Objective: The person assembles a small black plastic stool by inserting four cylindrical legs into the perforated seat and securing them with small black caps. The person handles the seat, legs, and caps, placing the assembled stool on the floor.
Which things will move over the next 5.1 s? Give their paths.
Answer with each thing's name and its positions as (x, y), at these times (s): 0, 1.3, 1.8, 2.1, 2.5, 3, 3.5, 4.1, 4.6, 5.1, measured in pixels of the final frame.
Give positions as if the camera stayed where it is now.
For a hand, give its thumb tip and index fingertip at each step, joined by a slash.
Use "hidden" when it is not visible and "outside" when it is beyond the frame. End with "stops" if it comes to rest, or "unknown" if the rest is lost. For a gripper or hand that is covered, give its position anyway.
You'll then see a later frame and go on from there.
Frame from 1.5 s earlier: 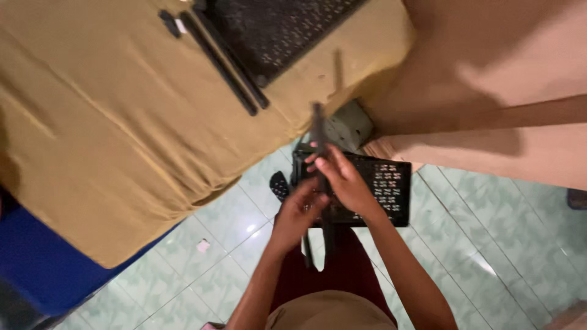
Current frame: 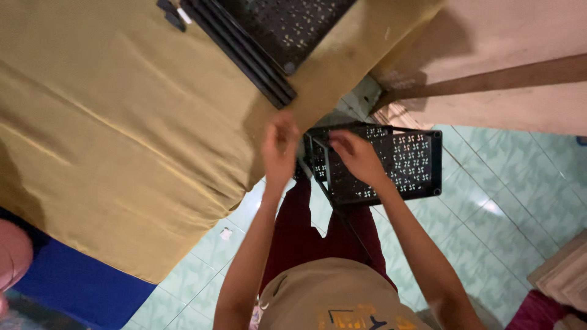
black perforated plastic tray: (383, 166) (407, 160) stops
black cylindrical leg: (352, 233) (366, 220) (371, 226) (372, 221) (371, 224) (366, 228) (369, 224) (357, 234) (367, 239) (372, 226)
left hand: (294, 132)/(289, 120) (353, 159)/(345, 148) (354, 161)/(344, 148) (354, 160)/(345, 148) (356, 159)/(349, 147) (354, 158)/(347, 151) (364, 161)/(353, 153) (364, 150)/(346, 141) (365, 150)/(348, 141) (367, 150)/(352, 143)
right hand: (336, 146)/(334, 136) (347, 190)/(351, 197) (347, 196)/(350, 207) (353, 189)/(353, 195) (354, 187)/(356, 194) (349, 191)/(351, 200) (358, 190)/(360, 193) (342, 193)/(343, 199) (346, 198)/(348, 208) (359, 187)/(365, 192)

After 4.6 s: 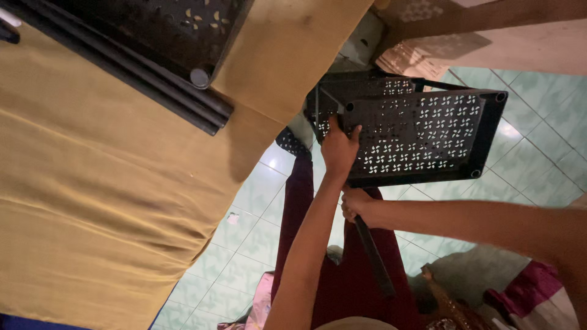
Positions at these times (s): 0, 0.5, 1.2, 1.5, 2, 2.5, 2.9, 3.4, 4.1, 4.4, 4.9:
black perforated plastic tray: (419, 139) (418, 140) (425, 136) (421, 140) (405, 144) (405, 144) (405, 144) (405, 144) (414, 157) (412, 153) (409, 150)
black plastic rack base with legs: (360, 88) (360, 88) (360, 88) (360, 88) (360, 88) (360, 88) (360, 88) (360, 88) (383, 93) (375, 91) (368, 88)
black cylindrical leg: (369, 243) (371, 240) (372, 247) (376, 266) (344, 198) (124, 106) (86, 71) (91, 90) stops
left hand: (360, 127)/(336, 116) (364, 126)/(342, 117) (364, 122)/(340, 110) (365, 124)/(337, 108) (336, 188)/(338, 159) (175, 142)/(155, 128) (138, 84)/(97, 80) (245, 157)/(236, 150) (334, 118)/(337, 102) (337, 124)/(338, 110) (341, 129)/(340, 111)
right hand: (341, 187)/(344, 200) (355, 181)/(363, 190) (340, 186)/(338, 196) (335, 212)/(335, 220) (369, 128)/(355, 132) (183, 184)/(172, 141) (221, 182)/(207, 160) (409, 163)/(411, 151) (324, 123)/(332, 106) stops

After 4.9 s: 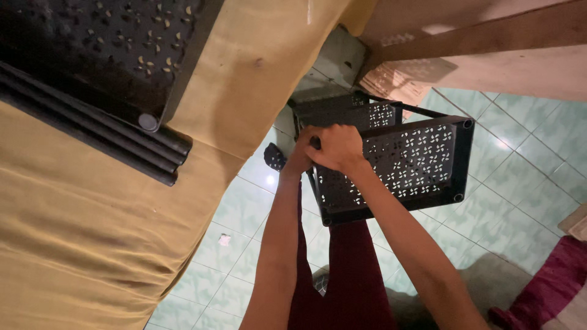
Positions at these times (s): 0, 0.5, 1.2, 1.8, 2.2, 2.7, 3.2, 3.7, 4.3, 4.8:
black perforated plastic tray: (390, 170) (388, 171) (387, 175) (367, 190) (358, 191) (372, 202) (369, 199) (367, 200) (350, 195) (371, 184)
black plastic rack base with legs: (344, 114) (340, 115) (342, 118) (333, 143) (318, 153) (323, 170) (335, 148) (334, 143) (337, 118) (315, 123)
left hand: (326, 152)/(322, 135) (324, 150)/(321, 138) (316, 143)/(314, 134) (290, 193)/(294, 184) (281, 217)/(295, 211) (339, 131)/(357, 112) (343, 124)/(349, 114) (335, 117)/(342, 120) (300, 120)/(302, 123) (277, 150)/(287, 149)
right hand: (308, 148)/(313, 137) (307, 149)/(311, 137) (309, 154)/(317, 140) (434, 176)/(441, 173) (420, 144)/(420, 139) (351, 129)/(361, 121) (353, 129)/(354, 121) (352, 123)/(363, 121) (392, 169)/(395, 157) (381, 138)/(378, 124)

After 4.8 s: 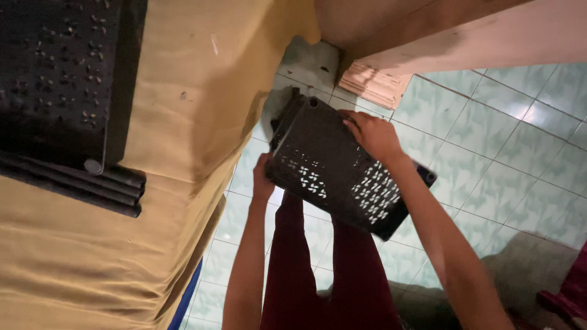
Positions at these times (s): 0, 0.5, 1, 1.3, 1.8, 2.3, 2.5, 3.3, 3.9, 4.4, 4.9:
black perforated plastic tray: (349, 170) (362, 165) (359, 162) (360, 159) (363, 160) (356, 164) (360, 163) (351, 182) (363, 189) (360, 180) (365, 179)
black plastic rack base with legs: (289, 124) (303, 117) (324, 118) (332, 115) (343, 118) (325, 122) (329, 119) (321, 136) (318, 151) stops
left hand: (266, 156)/(275, 155) (285, 183)/(287, 169) (300, 128)/(303, 110) (308, 131)/(302, 116) (305, 131)/(304, 115) (296, 131)/(299, 116) (296, 131)/(294, 114) (277, 187)/(276, 178) (269, 228)/(266, 222) (329, 122)/(339, 94) (331, 111)/(339, 102)
right hand: (346, 123)/(342, 112) (331, 125)/(339, 116) (287, 119)/(297, 111) (289, 116)/(297, 118) (294, 114)/(303, 118) (294, 119)/(305, 111) (288, 119)/(302, 116) (432, 142)/(422, 152) (380, 112)/(384, 117) (341, 107)/(352, 102) (334, 106)/(346, 107)

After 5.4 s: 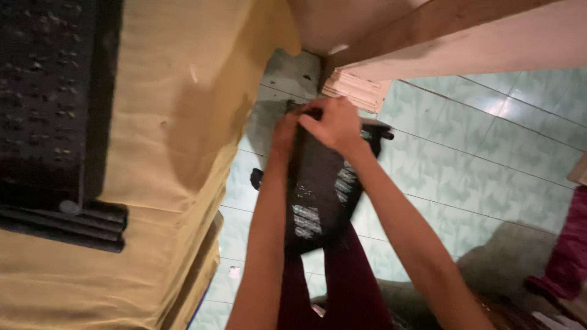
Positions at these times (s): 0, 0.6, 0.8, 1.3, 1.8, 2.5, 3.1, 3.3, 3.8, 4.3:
black perforated plastic tray: (326, 182) (317, 189) (308, 193) (270, 207) (44, 130) outside outside stops
black plastic rack base with legs: (298, 156) (277, 153) (277, 153) (277, 153) (277, 153) (277, 153) (277, 153) (277, 153) (277, 153) (299, 147)
black cylindrical leg: (385, 135) (385, 135) (385, 135) (385, 135) (385, 135) (385, 135) (385, 135) (385, 135) (385, 135) (362, 122)
left hand: (300, 107)/(311, 104) (255, 173)/(269, 170) (226, 224)/(234, 200) (204, 258)/(185, 224) (61, 238)/(40, 216) outside outside (186, 231)/(180, 219) (280, 143)/(259, 112) (329, 136)/(332, 118)
right hand: (301, 117)/(305, 109) (344, 105)/(354, 106) (355, 98)/(364, 105) (353, 151)/(357, 127) (239, 69)/(235, 52) outside (206, 82)/(203, 63) (301, 134)/(302, 126) (351, 138)/(348, 137) (356, 116)/(351, 122)

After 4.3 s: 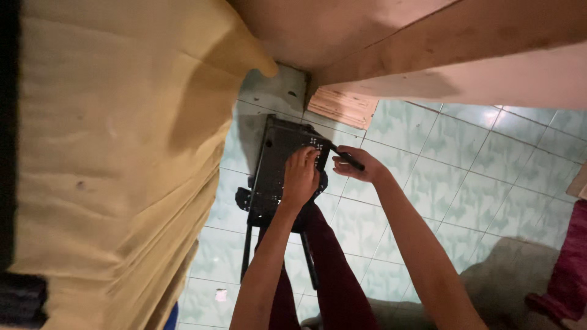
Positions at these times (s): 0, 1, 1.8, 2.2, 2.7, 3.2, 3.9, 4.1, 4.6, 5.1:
black plastic rack base with legs: (287, 174) (301, 177) (303, 178) (300, 178) (301, 177) (299, 177) (285, 178) stops
black cylindrical leg: (346, 157) (368, 175) (373, 169) (369, 174) (369, 177) (358, 179) (346, 207) (333, 218) (218, 242) (131, 281)
left hand: (314, 168)/(316, 151) (320, 158)/(330, 133) (321, 158)/(329, 134) (321, 154)/(329, 133) (317, 159)/(330, 134) (317, 157)/(329, 133) (324, 192)/(329, 186) (327, 234)/(318, 209) (210, 303)/(197, 271) outside
right hand: (342, 146)/(337, 152) (352, 164)/(353, 164) (349, 153)/(353, 161) (344, 149)/(349, 153) (345, 151)/(350, 160) (345, 174)/(347, 169) (321, 174)/(330, 181) (315, 187)/(322, 195) (192, 317)/(191, 281) outside

